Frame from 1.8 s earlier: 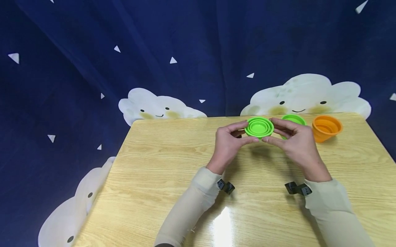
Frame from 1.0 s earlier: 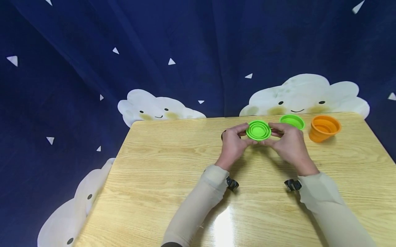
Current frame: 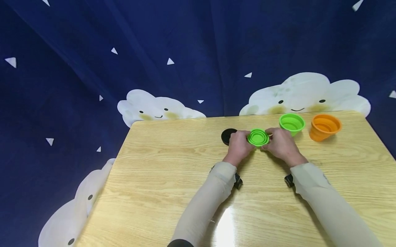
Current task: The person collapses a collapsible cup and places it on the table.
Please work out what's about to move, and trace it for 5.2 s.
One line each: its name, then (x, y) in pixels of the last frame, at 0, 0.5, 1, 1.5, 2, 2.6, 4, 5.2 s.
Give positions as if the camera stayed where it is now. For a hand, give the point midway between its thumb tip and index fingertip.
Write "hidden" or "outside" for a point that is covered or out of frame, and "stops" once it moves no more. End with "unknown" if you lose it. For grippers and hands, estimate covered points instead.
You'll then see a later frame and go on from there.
green collapsible cup: (291, 124) (291, 124) (291, 124) (291, 124) (292, 126) (291, 125) (271, 138) (264, 140)
left hand: (255, 141) (256, 144) (262, 135) (272, 126) (281, 123) (284, 122) (264, 133) (255, 135)
right hand: (264, 141) (265, 143) (274, 136) (298, 132) (301, 128) (299, 126) (280, 135) (272, 140)

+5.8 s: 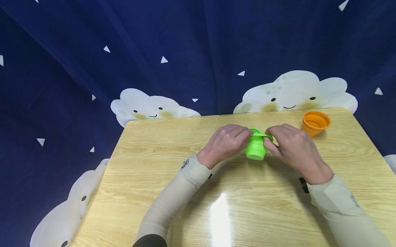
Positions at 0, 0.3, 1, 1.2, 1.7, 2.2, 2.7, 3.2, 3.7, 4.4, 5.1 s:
green collapsible cup: (257, 145) (258, 147) (260, 147) (256, 147) (257, 151) (258, 150) (261, 141) (264, 135) (258, 132) (255, 122) (260, 126)
left hand: (251, 134) (252, 133) (255, 135) (255, 135) (259, 145) (260, 140) (261, 132) (255, 143) (255, 137) (252, 127) (253, 133)
right hand: (269, 136) (267, 137) (268, 138) (266, 139) (269, 148) (268, 143) (265, 132) (271, 131) (266, 125) (267, 131) (266, 129)

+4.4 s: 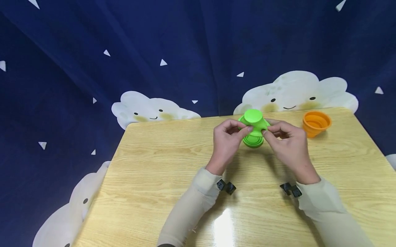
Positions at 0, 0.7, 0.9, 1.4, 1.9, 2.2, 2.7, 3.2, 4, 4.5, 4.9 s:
right hand: (267, 132) (266, 130) (267, 128) (271, 123) (274, 126) (273, 127) (268, 121) (266, 126) (266, 125) (269, 120) (271, 121)

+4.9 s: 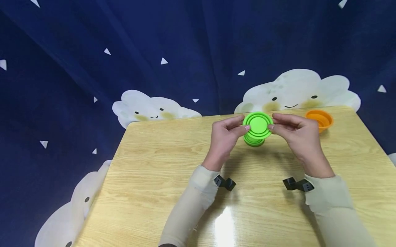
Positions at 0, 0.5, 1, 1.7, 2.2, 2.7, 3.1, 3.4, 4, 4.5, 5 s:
green collapsible cup: (258, 126) (263, 125) (272, 122) (278, 121) (282, 126) (282, 132) (282, 136) (284, 137) (290, 139) stops
left hand: (249, 122) (255, 121) (258, 120) (268, 127) (273, 131) (276, 136) (276, 141) (274, 143) (290, 130) (307, 121) (315, 121)
right hand: (273, 120) (274, 122) (279, 122) (282, 124) (287, 131) (288, 137) (287, 140) (288, 143) (311, 135) (328, 128) (326, 124)

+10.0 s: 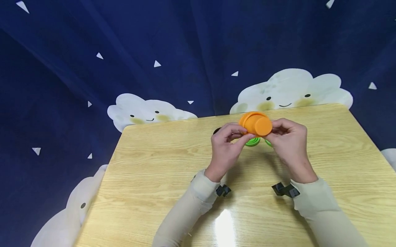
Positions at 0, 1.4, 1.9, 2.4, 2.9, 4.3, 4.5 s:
orange collapsible cup: (256, 124) (259, 122) (259, 123) (259, 125) (259, 124) (264, 122) (265, 122)
left hand: (252, 134) (252, 125) (255, 122) (253, 123) (251, 120) (253, 123) (254, 123)
right hand: (262, 127) (271, 122) (267, 123) (265, 124) (271, 120) (276, 121) (276, 122)

